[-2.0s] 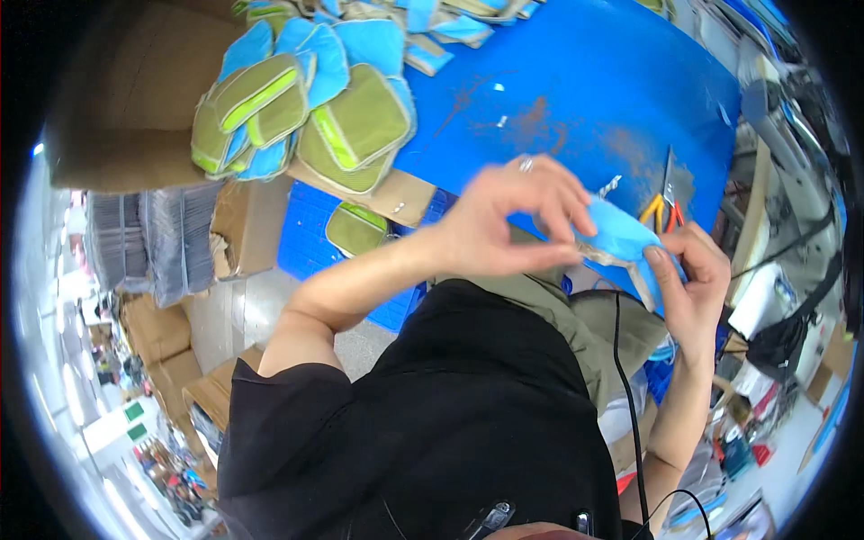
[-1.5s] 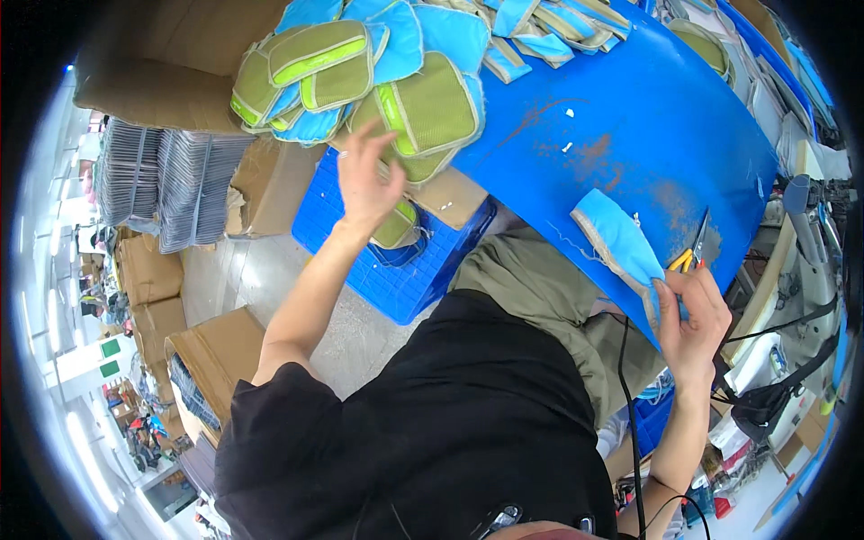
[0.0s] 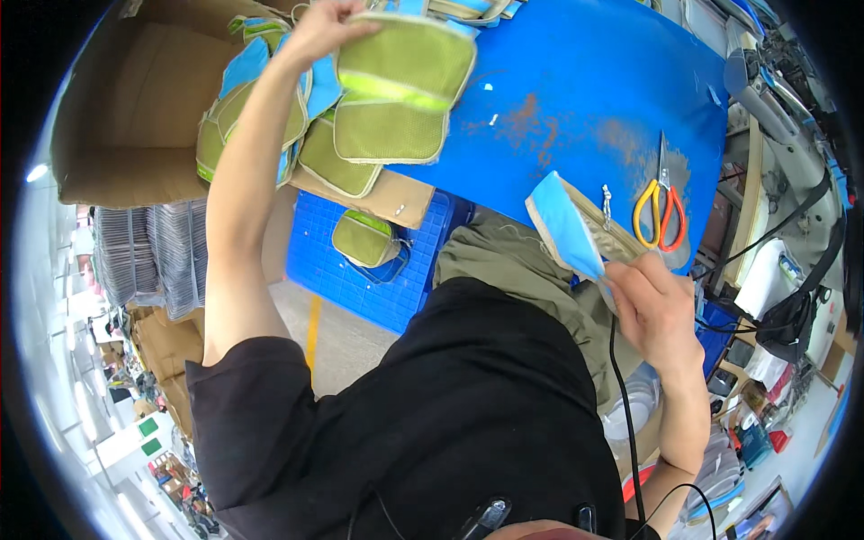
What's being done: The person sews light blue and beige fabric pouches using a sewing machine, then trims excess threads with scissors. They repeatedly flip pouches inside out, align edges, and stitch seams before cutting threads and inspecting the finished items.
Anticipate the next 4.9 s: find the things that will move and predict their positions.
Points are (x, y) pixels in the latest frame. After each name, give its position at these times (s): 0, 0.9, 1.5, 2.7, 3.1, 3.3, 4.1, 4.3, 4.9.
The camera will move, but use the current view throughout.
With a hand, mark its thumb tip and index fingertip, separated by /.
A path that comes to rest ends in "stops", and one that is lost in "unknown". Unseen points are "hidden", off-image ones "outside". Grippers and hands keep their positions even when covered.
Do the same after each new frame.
light blue and beige zippered fabric loop: (574, 232) (655, 213) (668, 207) (678, 226) (673, 227) (672, 230) (667, 246) (671, 257) (706, 238)
olive green mesh pouch panel: (405, 61) (664, 135) (686, 166) (684, 191) (677, 195) (674, 199) (670, 209) (673, 217) (692, 328)
left hand: (375, 27)/(365, 26) (657, 180)/(672, 175) (686, 172)/(679, 155) (661, 169)/(657, 159) (659, 178)/(652, 169) (657, 180)/(651, 171) (654, 196)/(646, 185) (662, 202)/(656, 196) (735, 164)/(721, 110)
right hand: (617, 285)/(613, 272) (684, 224)/(694, 219) (697, 238)/(703, 233) (706, 249)/(716, 262) (702, 250)/(711, 268) (700, 250)/(709, 268) (693, 264)/(701, 279) (698, 273)/(707, 276) (734, 276)/(722, 231)

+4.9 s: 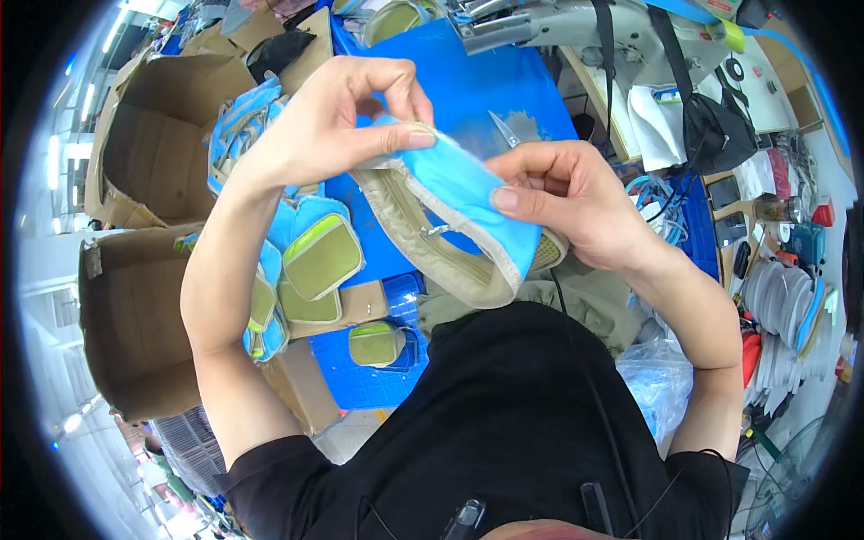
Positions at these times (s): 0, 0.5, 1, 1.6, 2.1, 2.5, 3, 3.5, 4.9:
light blue and beige zippered fabric loop: (452, 202) (439, 83) (442, 67) (456, 50) (449, 35) (467, 68) (462, 78) (457, 63) (454, 63)
olive green mesh pouch panel: (537, 247) (503, 127) (483, 106) (490, 94) (481, 64) (483, 63) (487, 62) (480, 49) hidden
left hand: (429, 146)/(392, 132) (434, 34)/(432, 23) outside (463, 37)/(466, 37) (458, 53)/(447, 42) (438, 65)/(456, 65) (448, 60)/(444, 31) (474, 69)/(471, 52) (465, 60)/(472, 46)
right hand: (499, 199)/(475, 180) (477, 64)/(459, 66) (473, 35)/(462, 38) (486, 48)/(468, 54) (482, 51)/(480, 49) (490, 101)/(488, 115) (469, 115)/(480, 141) (464, 74)/(479, 63) (459, 66)/(469, 60)

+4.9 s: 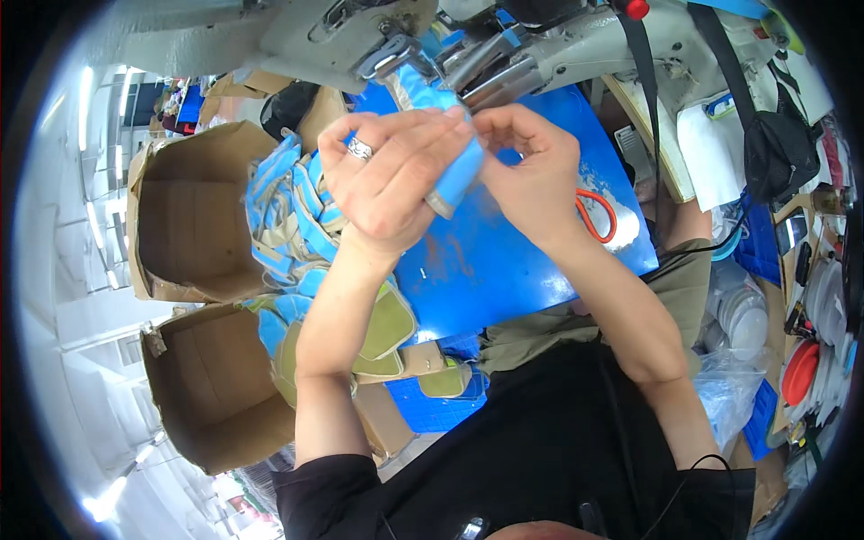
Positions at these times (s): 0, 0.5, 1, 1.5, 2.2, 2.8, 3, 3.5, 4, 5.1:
light blue and beige zippered fabric loop: (452, 148) (419, 159) (457, 158) (454, 164) (454, 207) (432, 216) (455, 202) (448, 168) (386, 167) (448, 149)
olive green mesh pouch panel: hidden (455, 118) (471, 127) (486, 137) (478, 146) (478, 170) (483, 146) (466, 114) (459, 150) hidden
left hand: (462, 147)/(464, 131) (433, 128)/(423, 108) (453, 150)/(460, 138) (456, 155)/(449, 128) (456, 153)/(426, 145) (463, 173)/(446, 149) (469, 178)/(459, 154) (451, 148)/(446, 121) (389, 115)/(389, 110) (424, 164)/(407, 130)
right hand: (462, 142)/(472, 129) (460, 143)/(464, 119) (476, 149)/(467, 125) (493, 149)/(482, 127) (494, 191)/(501, 177) (477, 162)/(467, 142) (483, 164)/(475, 147) (466, 136)/(458, 122) (465, 137)/(456, 116) (466, 116)/(463, 100)

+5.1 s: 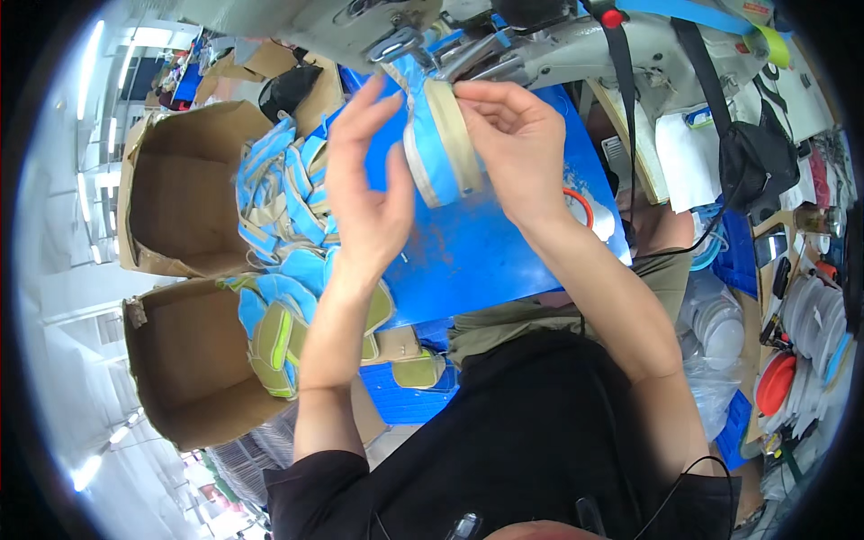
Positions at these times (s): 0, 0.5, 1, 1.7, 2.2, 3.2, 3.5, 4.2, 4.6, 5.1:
light blue and beige zippered fabric loop: (437, 135) (417, 147) (431, 138) (432, 135) (443, 152) (448, 169) (449, 179) (447, 164) (444, 150) (436, 138)
olive green mesh pouch panel: hidden (442, 109) hidden hidden (501, 183) (496, 164) (497, 179) (494, 165) (501, 174) (482, 143)
left hand: (414, 145)/(402, 114) (399, 102)/(423, 94) (443, 114)/(438, 98) (449, 112)/(439, 97) (454, 107)/(431, 81) (445, 155)/(466, 149) (464, 188)/(478, 168) (460, 150)/(469, 143) (466, 138)/(471, 138) (454, 110)/(458, 113)
right hand: (455, 107)/(455, 93) (448, 133)/(455, 115) (448, 131)/(459, 114) (455, 132)/(461, 110) (464, 130)/(459, 112) (499, 193)/(491, 168) (518, 188)/(497, 166) (498, 190)/(491, 174) (499, 191)/(491, 175) (483, 165)/(475, 148)

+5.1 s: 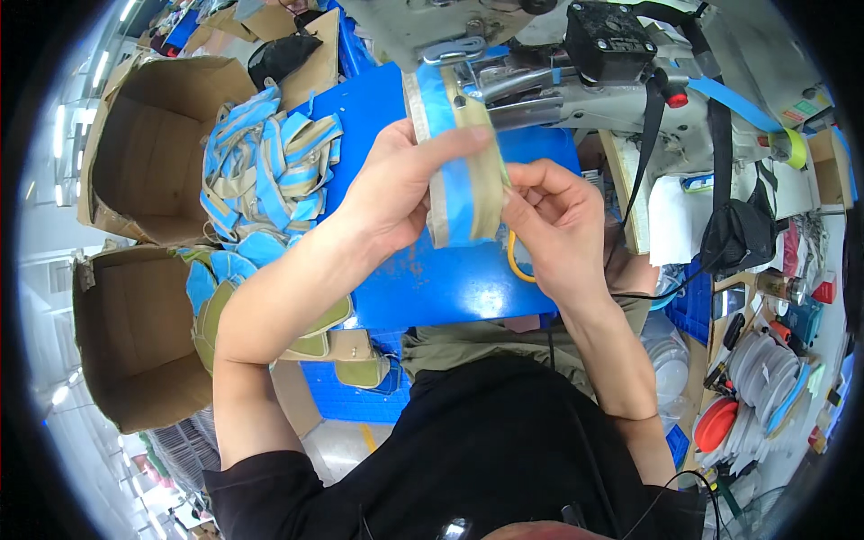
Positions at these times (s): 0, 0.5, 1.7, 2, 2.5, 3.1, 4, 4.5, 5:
light blue and beige zippered fabric loop: (455, 155) (444, 142) (434, 129) (439, 126) (447, 138) (453, 139) (442, 152) (450, 146) (455, 145)
olive green mesh pouch panel: (503, 173) (490, 137) (474, 128) (478, 121) hidden hidden (481, 148) hidden hidden
left hand: (485, 132)/(483, 134) (462, 127)/(470, 125) (447, 122)/(453, 112) (467, 136)/(462, 107) (464, 115)/(454, 86) (467, 121)/(453, 81) (446, 122)/(452, 108) (457, 118)/(461, 107) (457, 102)/(460, 94)
right hand: (498, 196)/(492, 175) (485, 161)/(482, 142) (471, 151)/(482, 135) (468, 154)/(480, 139) (473, 148)/(478, 127) (478, 156)/(478, 132) (478, 174)/(473, 152) (484, 181)/(479, 160) (488, 176)/(483, 151)

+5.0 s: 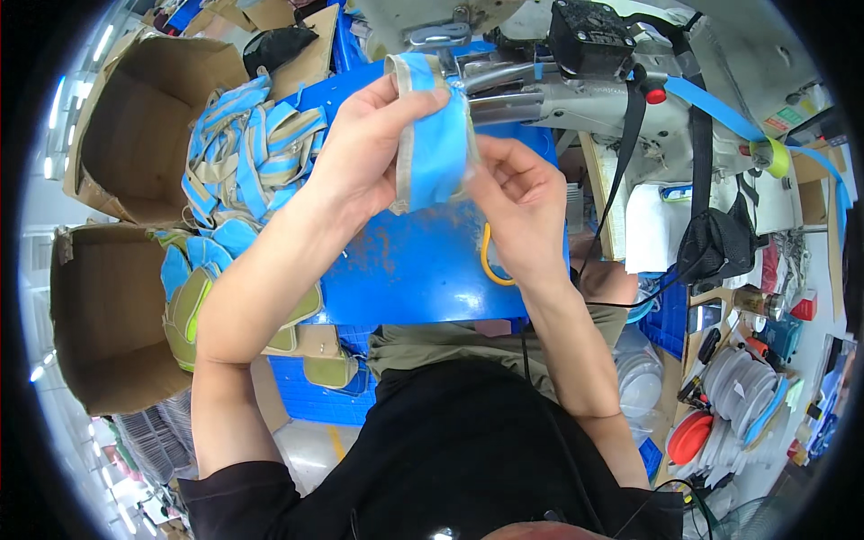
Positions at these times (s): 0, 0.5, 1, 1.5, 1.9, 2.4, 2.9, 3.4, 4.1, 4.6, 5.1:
left hand: (440, 92)/(444, 86) (450, 99)/(451, 97) (473, 101)/(466, 102) (412, 105)/(435, 112) (434, 117)/(445, 115) (451, 115)/(450, 98) (419, 109)/(427, 97) (429, 120)/(433, 105) (458, 120)/(449, 97) (456, 101)/(441, 77) (450, 100)/(438, 71)
right hand: (464, 166)/(461, 143) (469, 154)/(466, 130) (470, 150)/(465, 126) (457, 150)/(455, 121) (456, 155)/(458, 133) (462, 147)/(464, 130) (463, 134)/(466, 116) (464, 135)/(462, 115) (457, 142)/(463, 125) (707, 153)/(715, 132) (439, 149)/(460, 123)

